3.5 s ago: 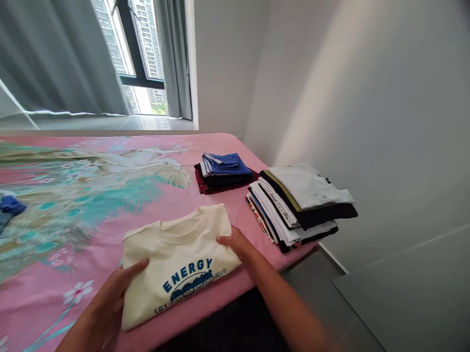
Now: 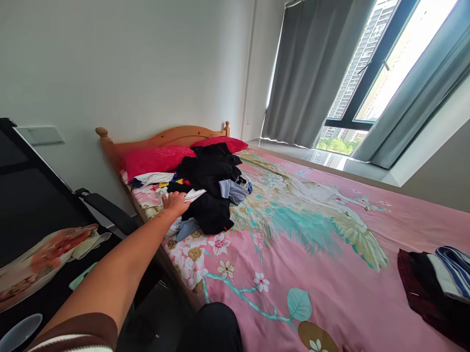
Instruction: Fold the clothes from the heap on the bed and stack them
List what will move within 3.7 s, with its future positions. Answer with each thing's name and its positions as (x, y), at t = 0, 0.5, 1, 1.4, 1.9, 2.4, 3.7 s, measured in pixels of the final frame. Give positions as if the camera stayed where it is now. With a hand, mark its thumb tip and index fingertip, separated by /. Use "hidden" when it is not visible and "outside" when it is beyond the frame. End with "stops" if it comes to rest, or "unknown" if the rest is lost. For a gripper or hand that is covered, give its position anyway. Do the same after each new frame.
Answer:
black shorts with teal logo: (177, 187) (224, 233) (319, 325) outside outside hidden (352, 334)

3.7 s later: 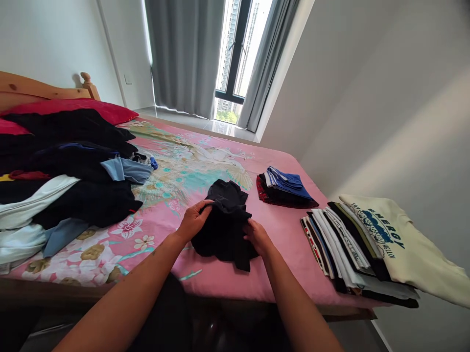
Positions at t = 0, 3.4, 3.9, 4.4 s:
black shorts with teal logo: (225, 225) (233, 265) (301, 281) (254, 217)
left hand: (212, 206)/(216, 203) (234, 234)/(235, 242) (245, 273)/(224, 281) (226, 214)/(233, 251)
right hand: (249, 218)/(244, 220) (308, 254)/(318, 241) (374, 210)/(361, 206) (349, 160)/(350, 146)

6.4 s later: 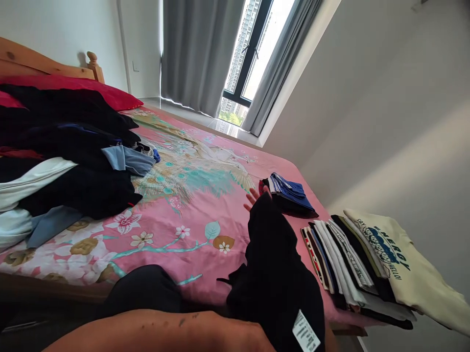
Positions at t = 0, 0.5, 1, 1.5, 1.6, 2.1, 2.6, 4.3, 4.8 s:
black shorts with teal logo: hidden (267, 286) (281, 240) (263, 250) (262, 251) (267, 255) (272, 267) (392, 296) (373, 315)

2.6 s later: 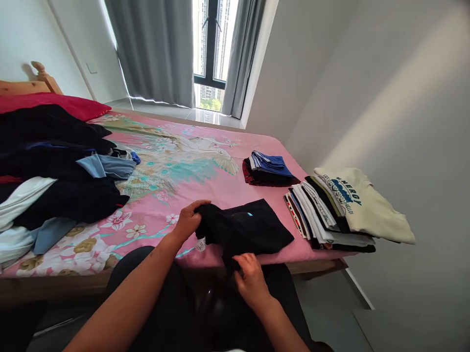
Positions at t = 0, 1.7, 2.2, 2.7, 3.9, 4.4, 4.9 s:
black shorts with teal logo: (245, 230) (271, 213) (255, 226) (228, 185) (228, 175) (205, 199) (208, 161)
left hand: (199, 215)/(209, 203) (187, 148)/(190, 137) (197, 193)/(166, 199) (192, 103)/(178, 122) (163, 79)/(155, 98) unknown
right hand: (241, 272)/(232, 260) (398, 170)/(371, 158) (358, 131)/(349, 123) (312, 117)/(311, 107) (313, 118)/(298, 124) (265, 137)/(259, 140) (265, 174)/(254, 169)

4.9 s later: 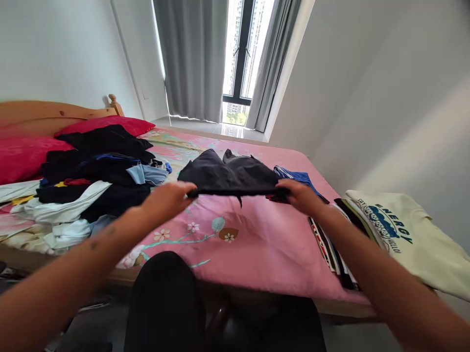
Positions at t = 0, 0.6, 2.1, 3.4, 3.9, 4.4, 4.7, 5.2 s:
black shorts with teal logo: (231, 176) (229, 224) (233, 227) (228, 227) (245, 224) (235, 203) (212, 148) (227, 225)
right hand: (288, 194)/(276, 187) (286, 264)/(281, 246) (288, 262)/(279, 252) (237, 264)/(253, 244) (285, 212)/(282, 197) (281, 146)/(274, 140) (256, 116)/(248, 114) (280, 238)/(279, 237)

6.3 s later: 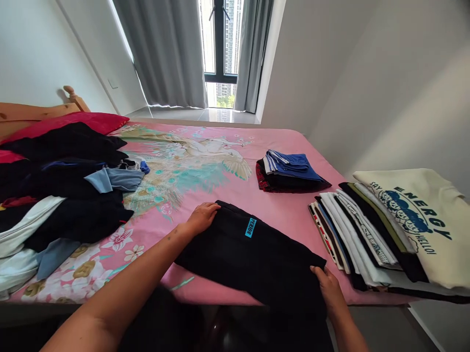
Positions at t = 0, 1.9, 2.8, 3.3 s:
black shorts with teal logo: (253, 256) (223, 239) stops
left hand: (215, 212)/(221, 208) (244, 254)/(244, 239) (243, 222)/(242, 209) (246, 238)/(249, 222)
right hand: (311, 265)/(309, 265) (229, 211)/(239, 204) (229, 280)/(232, 258) (258, 244)/(262, 233)

